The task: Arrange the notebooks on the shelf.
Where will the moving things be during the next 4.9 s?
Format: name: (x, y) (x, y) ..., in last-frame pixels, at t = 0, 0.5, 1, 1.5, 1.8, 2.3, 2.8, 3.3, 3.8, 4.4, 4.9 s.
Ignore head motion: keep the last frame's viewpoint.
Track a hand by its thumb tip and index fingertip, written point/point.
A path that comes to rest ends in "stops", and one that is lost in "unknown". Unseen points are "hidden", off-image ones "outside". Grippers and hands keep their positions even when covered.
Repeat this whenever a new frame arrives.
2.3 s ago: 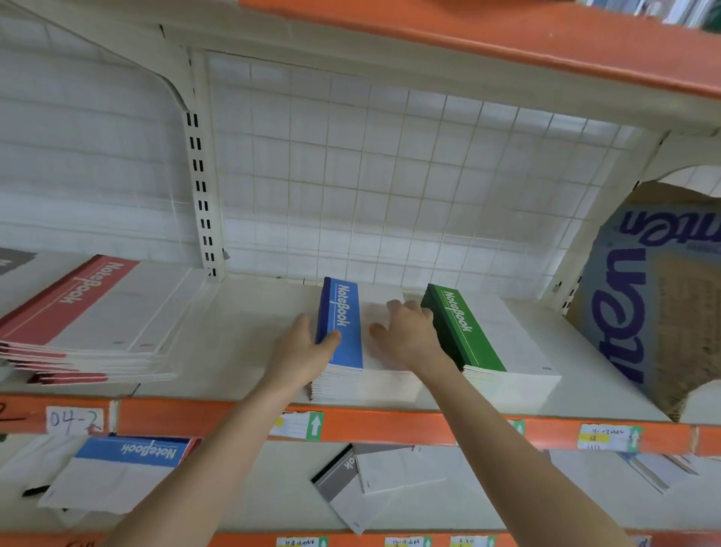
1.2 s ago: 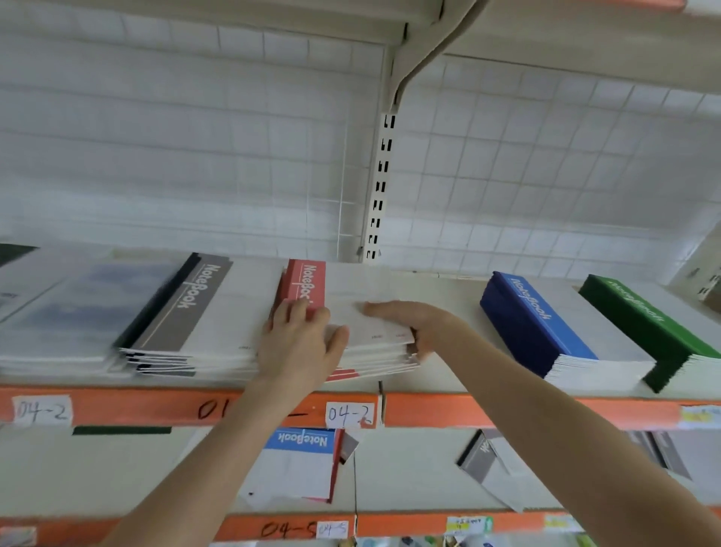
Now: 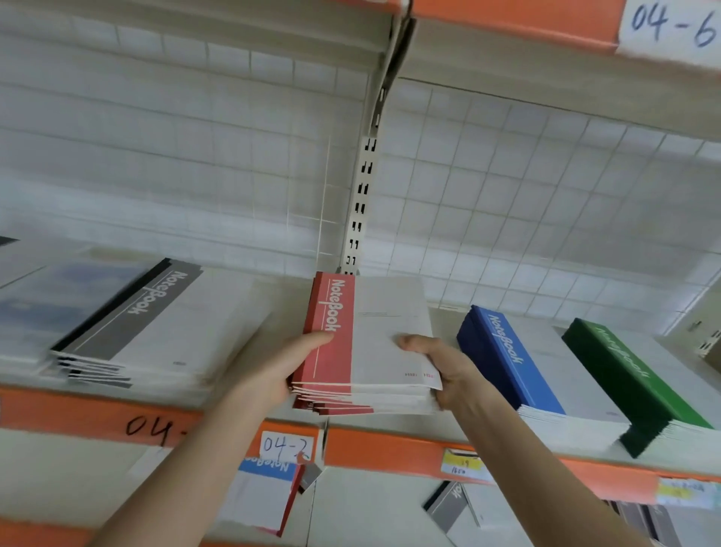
stack of red-spined notebooks: (366, 338) (377, 332) (387, 305) (374, 315) (374, 314) (378, 312) (374, 316) (370, 312) (373, 315) stops
left hand: (340, 340)/(335, 339) (349, 312)/(349, 319) (372, 316)/(340, 275) (361, 294)/(349, 278) (342, 217)/(333, 208) (390, 246)/(380, 230) (431, 275)/(438, 234) (352, 266)/(309, 233) (362, 300)/(348, 279) (372, 310)/(344, 294) (357, 316)/(338, 292)
right hand: (391, 346)/(392, 347) (407, 350)/(402, 335) (396, 343)/(399, 311) (370, 339)/(388, 307) (371, 351)/(388, 316) (371, 350)/(387, 319) (372, 350)/(387, 316) (380, 336)/(396, 300) (374, 332)/(390, 309) (365, 353)/(388, 328) (368, 360)/(385, 326)

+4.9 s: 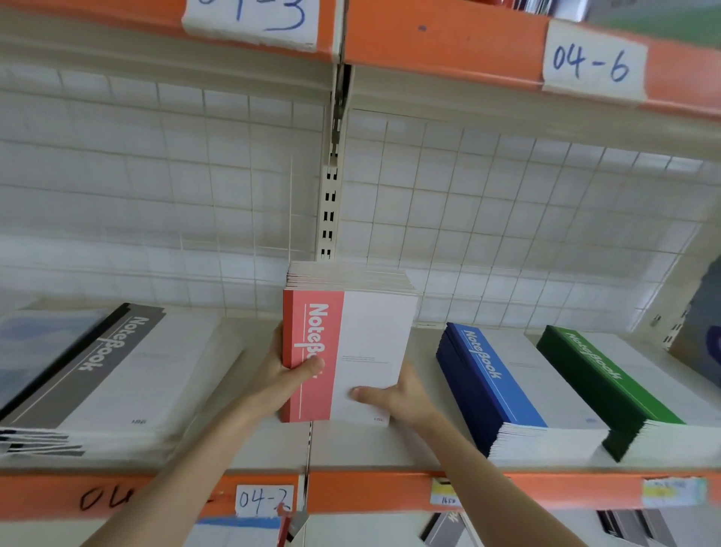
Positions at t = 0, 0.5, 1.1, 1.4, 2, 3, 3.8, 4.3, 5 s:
stack of red-spined notebooks: (346, 350) (372, 351) (387, 384) (387, 389) (388, 388) (384, 383) (403, 385) stops
stack of gray-spined notebooks: (118, 378) (118, 378) (118, 378) (118, 378) (118, 378) (118, 378) (135, 373) (127, 374) (136, 369)
left hand: (331, 347)/(310, 322) (349, 323)/(349, 344) (357, 365)/(364, 387) (361, 378)/(367, 394) (362, 376)/(365, 390) (347, 360)/(342, 371) (106, 374)/(123, 352) (85, 388)/(113, 384) (104, 380)/(120, 350)
right hand: (347, 391)/(362, 352) (385, 371)/(382, 357) (399, 387)/(399, 381) (400, 391)/(400, 387) (401, 386)/(409, 387) (416, 367)/(423, 355) (161, 361)/(208, 364) (128, 372)/(148, 389) (144, 371)/(158, 378)

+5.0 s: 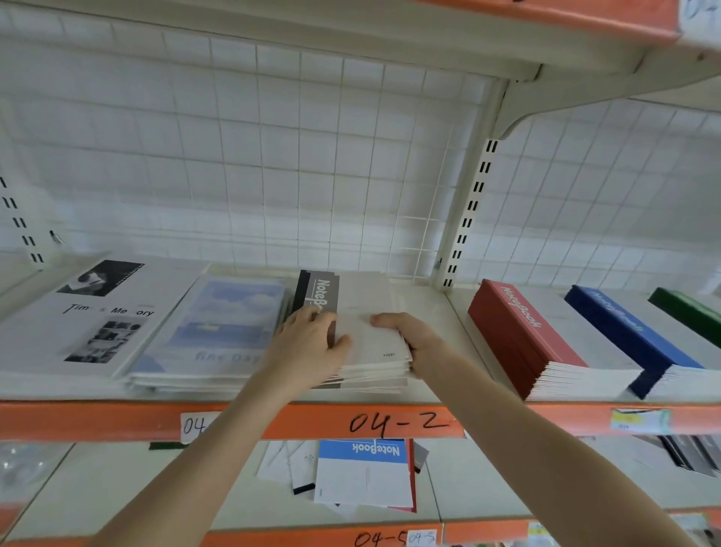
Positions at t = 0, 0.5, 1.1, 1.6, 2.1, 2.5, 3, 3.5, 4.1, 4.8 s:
stack of gray-spined notebooks: (349, 325) (420, 288) (420, 297) stops
left hand: (347, 332)/(336, 308) (399, 284)/(399, 287) (396, 273)/(383, 250) (389, 214)/(370, 207) (421, 234)/(411, 221) (466, 244)/(469, 224) (399, 265)/(389, 211) (407, 272)/(393, 255) (409, 260)/(385, 214) (429, 281)/(431, 252)
right hand: (362, 326)/(365, 332) (442, 315)/(438, 294) (432, 312)/(432, 278) (425, 318)/(423, 287) (423, 322)/(425, 286) (424, 334)/(424, 290) (425, 329)/(424, 287) (427, 305)/(430, 270) (425, 304)/(429, 271) (428, 308)/(432, 276)

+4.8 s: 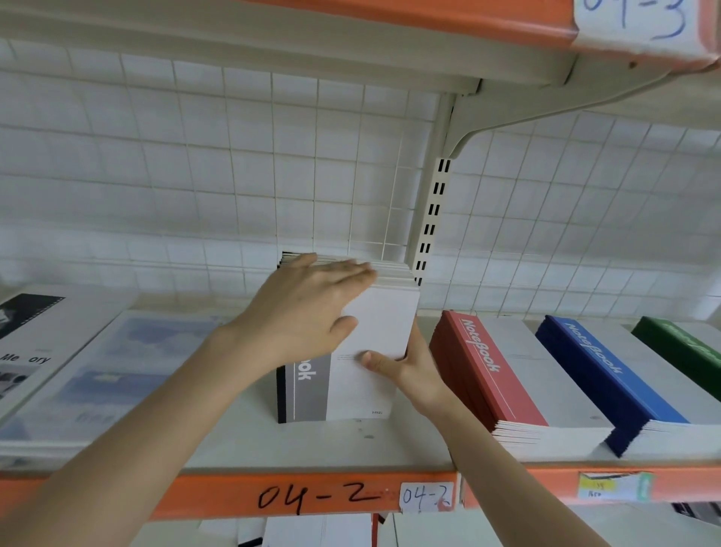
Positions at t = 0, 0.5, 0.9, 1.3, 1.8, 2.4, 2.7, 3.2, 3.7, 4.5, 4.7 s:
stack of gray-spined notebooks: (344, 343) (344, 345) (344, 343) (344, 341) (346, 341) (344, 320) (355, 367) (363, 382) (369, 383) stops
left hand: (347, 328)/(359, 290) (360, 292)/(374, 236) (329, 317)/(304, 264) (321, 312)/(314, 287) (325, 332)/(309, 308) (327, 285)/(318, 305) (331, 324)/(332, 348) (332, 358)/(332, 366) (340, 365)/(341, 370) stops
right hand: (357, 355)/(374, 312) (356, 359)/(371, 315) (355, 358)/(371, 315) (355, 351)/(368, 315) (348, 368)/(366, 327) (355, 341)/(364, 319) (358, 359)/(361, 354) (370, 368)/(371, 374) (375, 364)/(390, 376) stops

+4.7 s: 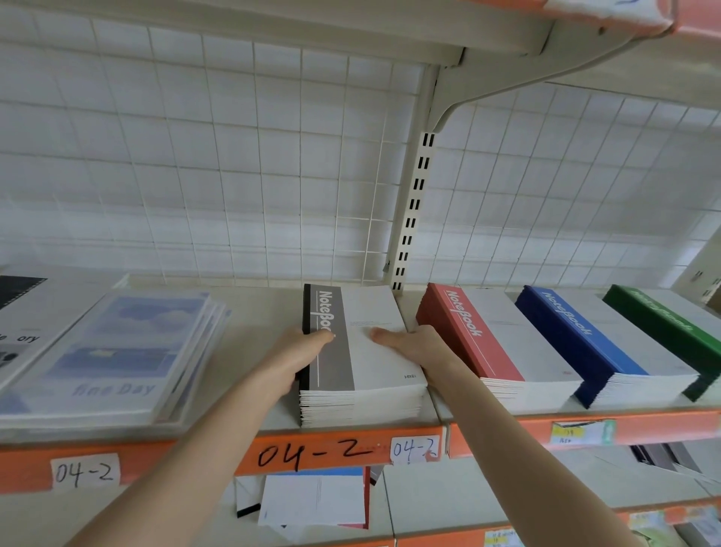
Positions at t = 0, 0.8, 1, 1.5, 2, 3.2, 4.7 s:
stack of pale blue 'fine Day' notebooks: (115, 361) (115, 361) (115, 361) (115, 361) (123, 357) (142, 313) (152, 320)
left hand: (332, 334)/(334, 338) (318, 329)/(325, 341) (308, 326)/(312, 339) (181, 327)/(171, 314) (92, 374)/(130, 349) (107, 324)/(111, 315) (109, 340)/(122, 312)
right hand: (365, 334)/(383, 342) (387, 328)/(395, 349) (393, 318)/(394, 308) (264, 326)/(270, 292) (163, 352)/(204, 340) (155, 329)/(196, 317) (167, 362)/(175, 318)

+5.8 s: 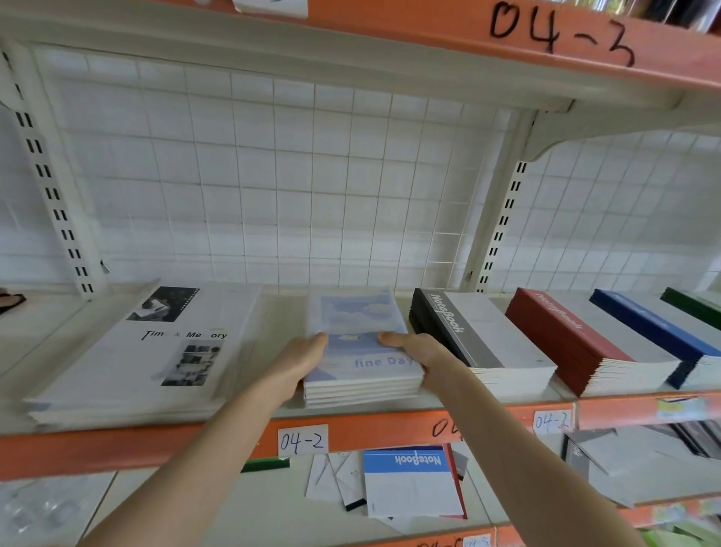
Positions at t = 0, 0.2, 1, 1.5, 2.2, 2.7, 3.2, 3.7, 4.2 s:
stack of white 'Time & Memory' notebooks: (155, 347) (155, 347) (155, 347) (155, 347) (155, 347) (153, 346) (156, 343) (169, 287) (141, 296)
left hand: (321, 334)/(329, 351) (322, 345)/(328, 360) (327, 350)/(328, 362) (321, 351)/(326, 365) (173, 336)/(145, 311) (118, 364)/(107, 366) (127, 344)/(127, 358) (131, 313)/(119, 293) (94, 286)/(75, 264)
right hand: (372, 344)/(381, 349) (375, 349)/(384, 355) (377, 346)/(395, 362) (382, 347)/(387, 358) (254, 331)/(252, 315) (203, 347)/(212, 349) (210, 345)/(210, 349) (229, 344)/(240, 312) (210, 341)/(234, 307)

